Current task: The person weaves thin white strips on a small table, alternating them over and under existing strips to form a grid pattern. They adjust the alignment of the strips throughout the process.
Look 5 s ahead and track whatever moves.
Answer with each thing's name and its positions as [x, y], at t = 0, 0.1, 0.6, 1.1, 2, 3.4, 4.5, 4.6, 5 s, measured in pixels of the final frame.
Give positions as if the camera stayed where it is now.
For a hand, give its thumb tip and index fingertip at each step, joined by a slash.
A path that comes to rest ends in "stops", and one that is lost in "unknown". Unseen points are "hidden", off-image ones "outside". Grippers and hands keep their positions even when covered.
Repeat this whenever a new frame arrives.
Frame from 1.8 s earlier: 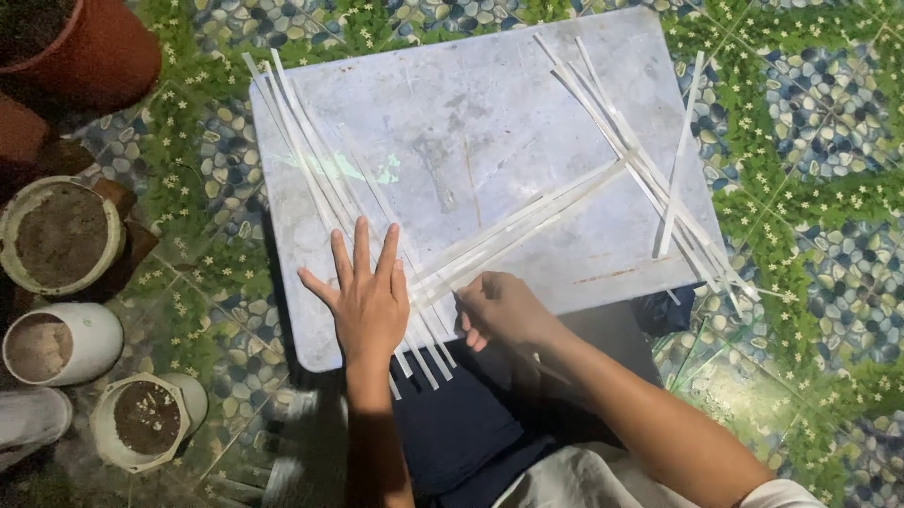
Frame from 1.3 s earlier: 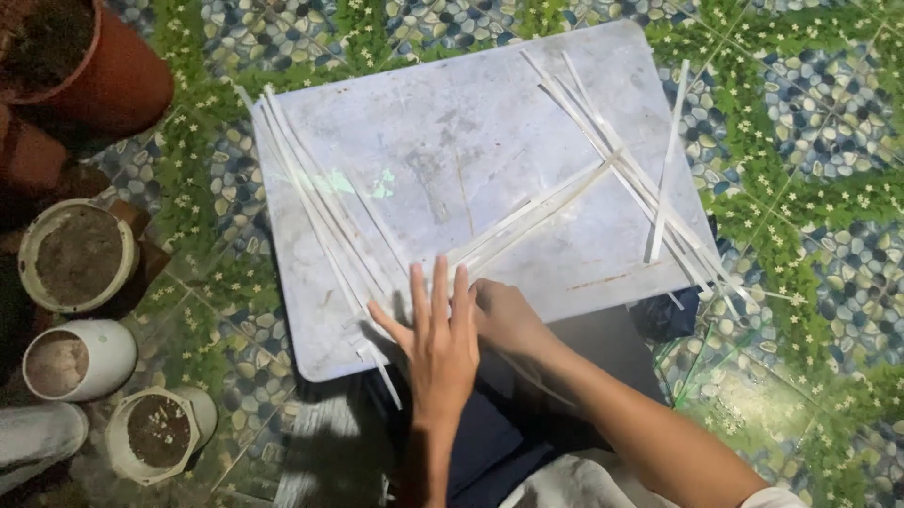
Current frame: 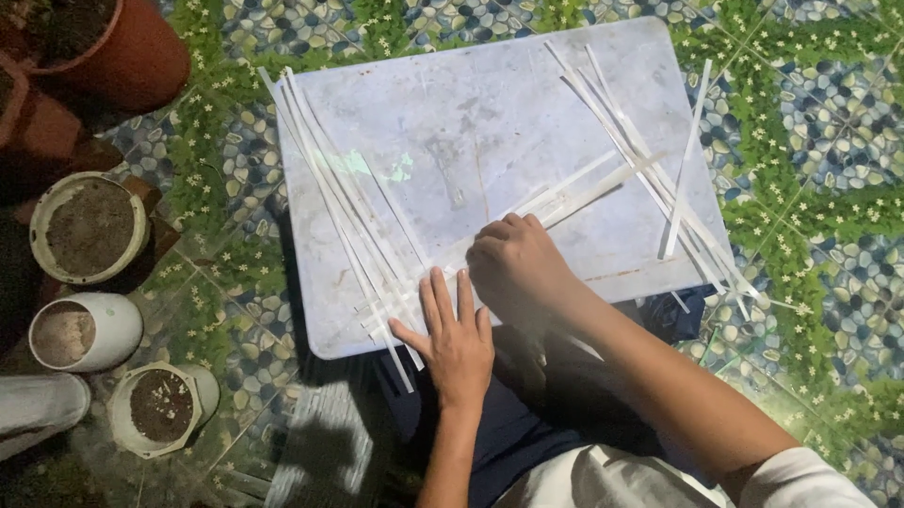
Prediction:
thin white strip: [576, 333] [580, 334] [584, 340] [583, 341] [576, 337] [572, 337] [570, 339] [570, 339] [560, 364]
right hand: [479, 250]/[478, 249] [485, 246]/[484, 248] [481, 244]/[483, 240] [485, 243]/[483, 244] [478, 243]/[480, 242] [473, 247]/[475, 247] [476, 250]/[474, 247] [478, 252]/[478, 248] [506, 234]/[505, 235]

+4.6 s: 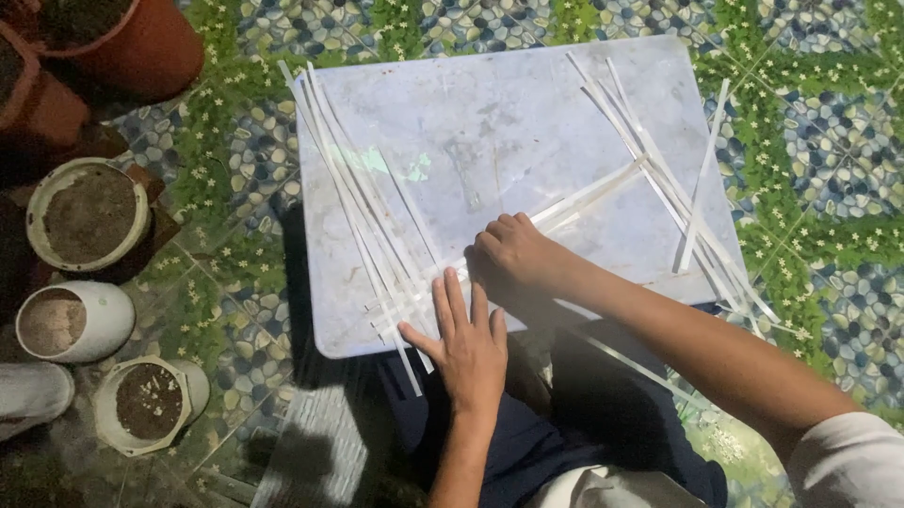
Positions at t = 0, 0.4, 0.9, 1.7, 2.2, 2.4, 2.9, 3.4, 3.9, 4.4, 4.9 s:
thin white strip: [592, 341] [585, 365] [585, 365] [585, 365] [585, 365] [585, 365] [585, 365] [585, 365] [585, 370] [590, 360] [624, 356]
left hand: [499, 309]/[477, 286] [498, 310]/[479, 279] [498, 316]/[476, 280] [495, 314]/[478, 282] [494, 316]/[481, 319] [490, 327]/[478, 328] [494, 311]/[477, 272] [498, 312]/[479, 275] [476, 297]/[431, 261] [448, 283]/[437, 244] [446, 280]/[434, 243]
right hand: [492, 254]/[492, 250] [522, 237]/[520, 238] [522, 241]/[514, 229] [493, 237]/[495, 230] [470, 220]/[480, 224] [471, 233]/[483, 235] [563, 301]/[550, 279] [569, 352]/[582, 339] [568, 347]/[565, 351] [573, 341]/[570, 348] [612, 324]/[604, 329]

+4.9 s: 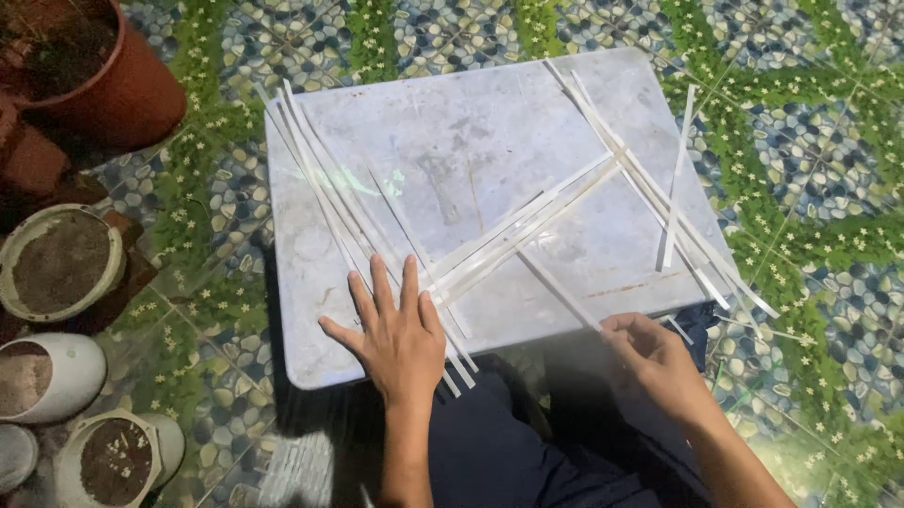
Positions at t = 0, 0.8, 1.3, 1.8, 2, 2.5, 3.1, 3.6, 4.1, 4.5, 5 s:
thin white strip: [621, 353] [632, 300] [617, 281] [631, 279] [639, 299] [595, 286] [603, 278] [604, 256] [618, 231] [611, 233] [603, 241]
left hand: [426, 294]/[410, 256] [421, 278]/[404, 238] stops
right hand: [608, 331]/[600, 338] [596, 319]/[589, 321] [589, 336]/[587, 343] [619, 349]/[618, 359] [626, 363]/[626, 371] [581, 366]/[565, 365] [593, 344]/[575, 343] [595, 328]/[579, 321] [624, 316]/[604, 308] [602, 312]/[585, 297] [590, 313]/[572, 306]

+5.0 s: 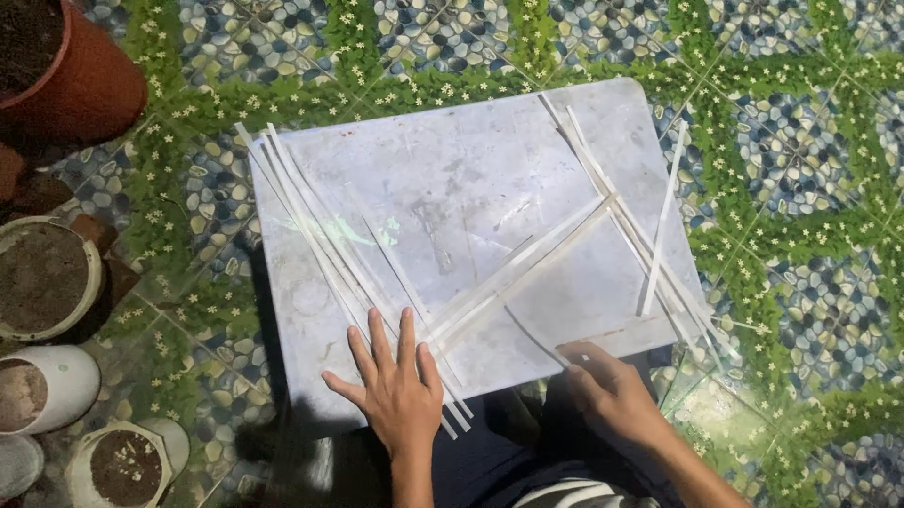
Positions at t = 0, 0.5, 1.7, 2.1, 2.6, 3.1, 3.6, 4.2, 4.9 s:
thin white strip: [590, 388] [592, 390] [571, 397] [570, 386] [577, 382] [565, 396] [539, 387] [509, 363] [480, 345]
right hand: [572, 368]/[556, 356] [520, 338]/[522, 326] [500, 319]/[506, 365] [508, 314]/[523, 347] [527, 299]/[523, 326] [492, 306]/[501, 343] [529, 368]/[520, 353] [525, 383]/[519, 370] [502, 384]/[496, 365]

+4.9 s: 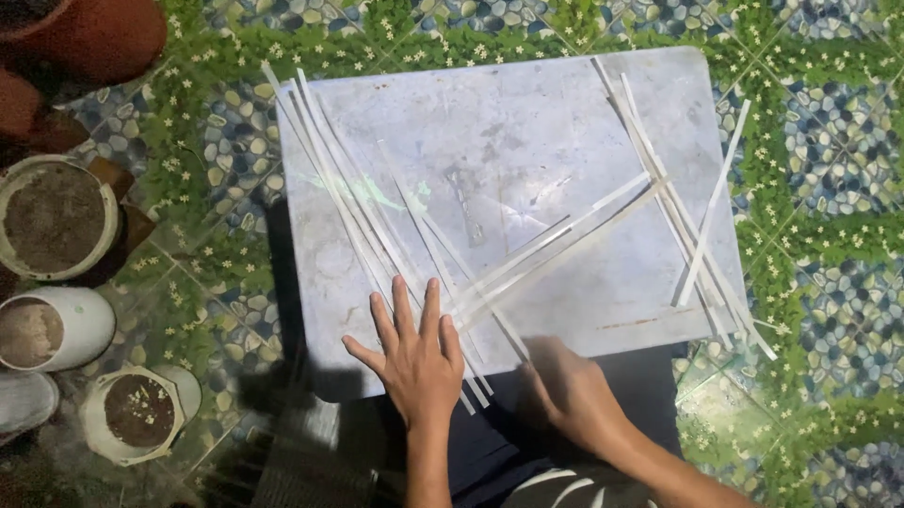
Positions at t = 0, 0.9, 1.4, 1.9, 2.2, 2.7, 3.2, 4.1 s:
thin white strip: [506, 327] [467, 268] [447, 235] [446, 234] [447, 235] [452, 247] [452, 237] [432, 247]
right hand: [526, 370]/[520, 350] [510, 363]/[509, 354] [515, 357]/[505, 345] [474, 333]/[465, 314] [469, 326]/[460, 307] [473, 342]/[454, 310] [500, 334]/[503, 320] [497, 342]/[498, 345]

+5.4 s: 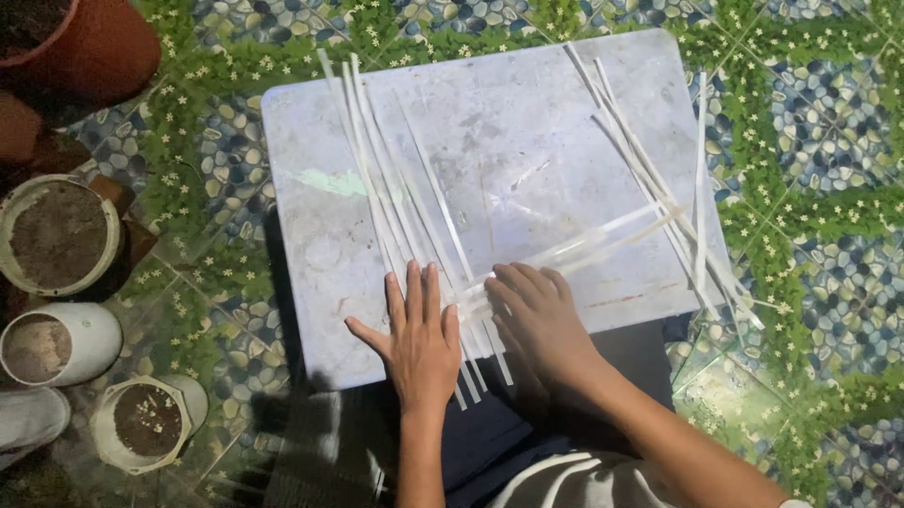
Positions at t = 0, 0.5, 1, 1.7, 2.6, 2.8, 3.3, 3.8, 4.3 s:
left hand: [452, 307]/[435, 267] [424, 306]/[407, 271] [404, 316]/[383, 282] stops
right hand: [495, 316]/[485, 284] [485, 321]/[479, 287] [410, 309]/[390, 279] [406, 312]/[390, 276] [415, 297]/[403, 265] [417, 298]/[403, 265] [431, 300]/[415, 262] [433, 296]/[416, 259] [437, 297]/[427, 257]

